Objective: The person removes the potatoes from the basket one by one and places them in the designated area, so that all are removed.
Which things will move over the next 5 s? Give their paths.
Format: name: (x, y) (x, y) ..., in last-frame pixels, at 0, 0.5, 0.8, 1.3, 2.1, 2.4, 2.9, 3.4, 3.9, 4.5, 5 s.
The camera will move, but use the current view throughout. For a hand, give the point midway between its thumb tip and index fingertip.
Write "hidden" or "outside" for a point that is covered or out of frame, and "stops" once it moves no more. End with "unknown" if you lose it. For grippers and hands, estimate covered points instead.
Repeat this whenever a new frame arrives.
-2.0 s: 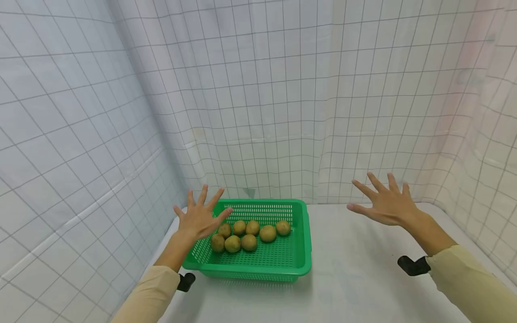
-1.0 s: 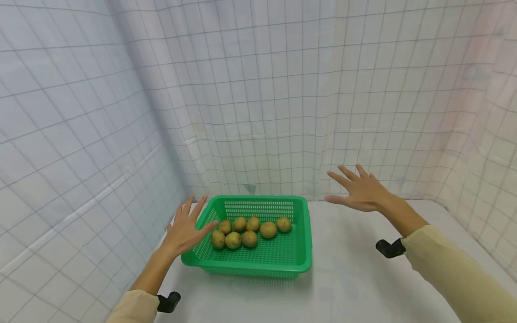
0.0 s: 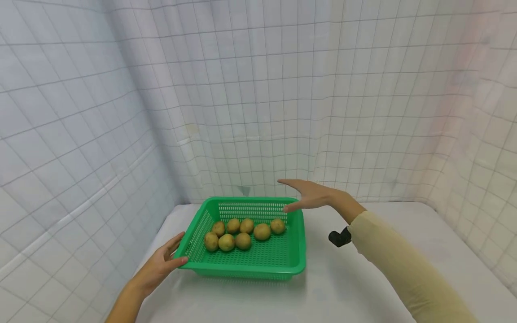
yellow-brown potato: (278, 226) (278, 226) (278, 226) (278, 226) (277, 228) (278, 230) (275, 229) (273, 225) (273, 221) (284, 216) (293, 212)
right hand: (272, 194) (255, 201) (251, 207) (250, 217) (266, 226) (267, 230) (265, 230) (264, 226) (263, 222) (274, 217) (283, 213)

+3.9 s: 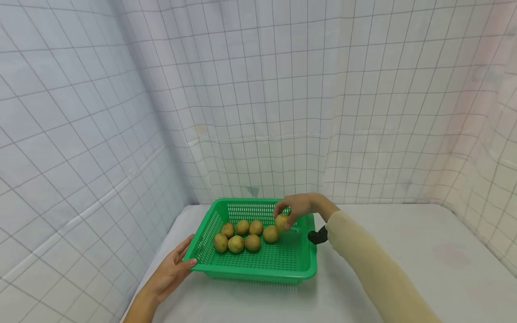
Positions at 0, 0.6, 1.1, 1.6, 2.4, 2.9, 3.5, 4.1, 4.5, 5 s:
yellow-brown potato: (283, 223) (294, 218) (303, 214) (321, 212) (340, 224) (345, 234) stops
right hand: (272, 223) (283, 219) (293, 215) (310, 213) (330, 225) (334, 234) (335, 233) (336, 229) (334, 225) (328, 219)

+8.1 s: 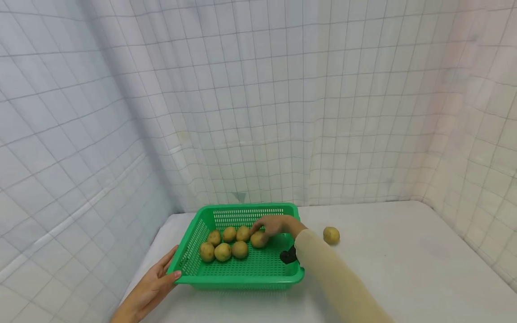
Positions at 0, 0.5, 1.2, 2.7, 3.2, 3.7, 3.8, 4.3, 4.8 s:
yellow-brown potato: (258, 240) (257, 239) (260, 227) (295, 215) (313, 215) (332, 219) (336, 219) (352, 231) (355, 237)
right hand: (248, 237) (246, 239) (248, 226) (283, 215) (301, 214) (321, 218) (324, 218) (339, 229) (343, 236)

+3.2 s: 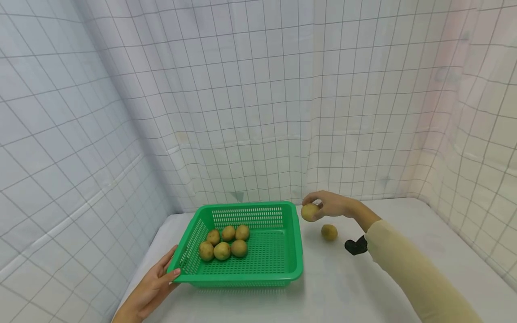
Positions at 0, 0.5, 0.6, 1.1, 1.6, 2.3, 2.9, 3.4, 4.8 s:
yellow-brown potato: (310, 213) (329, 216) (333, 216) (349, 228) (352, 234) stops
right hand: (299, 213) (318, 216) (322, 216) (337, 227) (340, 233) (339, 232) (336, 221) (328, 221) (291, 216)

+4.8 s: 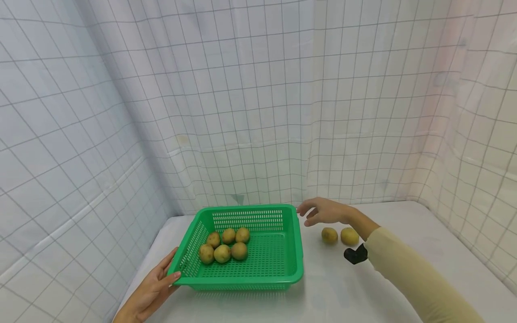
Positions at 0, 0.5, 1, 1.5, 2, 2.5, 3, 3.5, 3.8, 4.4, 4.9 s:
yellow-brown potato: (239, 251) (239, 251) (239, 251) (239, 251) (239, 251) (239, 251) (240, 251) (242, 250) (239, 245) (241, 238) (251, 231)
right hand: (292, 218) (282, 220) (263, 223) (241, 230) (230, 235) (228, 244) (229, 251) (231, 251) (229, 245) (231, 237) (241, 231)

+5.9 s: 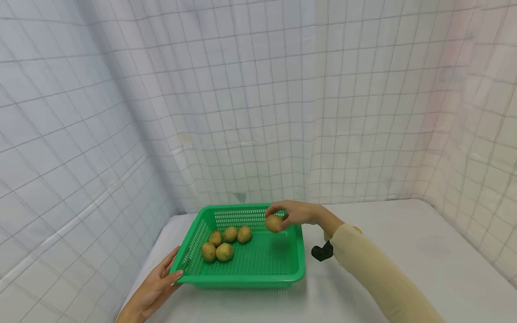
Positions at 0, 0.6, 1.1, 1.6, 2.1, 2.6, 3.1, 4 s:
yellow-brown potato: (275, 223) (292, 217) (304, 215) (325, 214) (347, 213) (368, 225) (374, 235) (372, 235)
right hand: (263, 222) (281, 216) (294, 215) (314, 214) (336, 213) (356, 225) (362, 234) (363, 232)

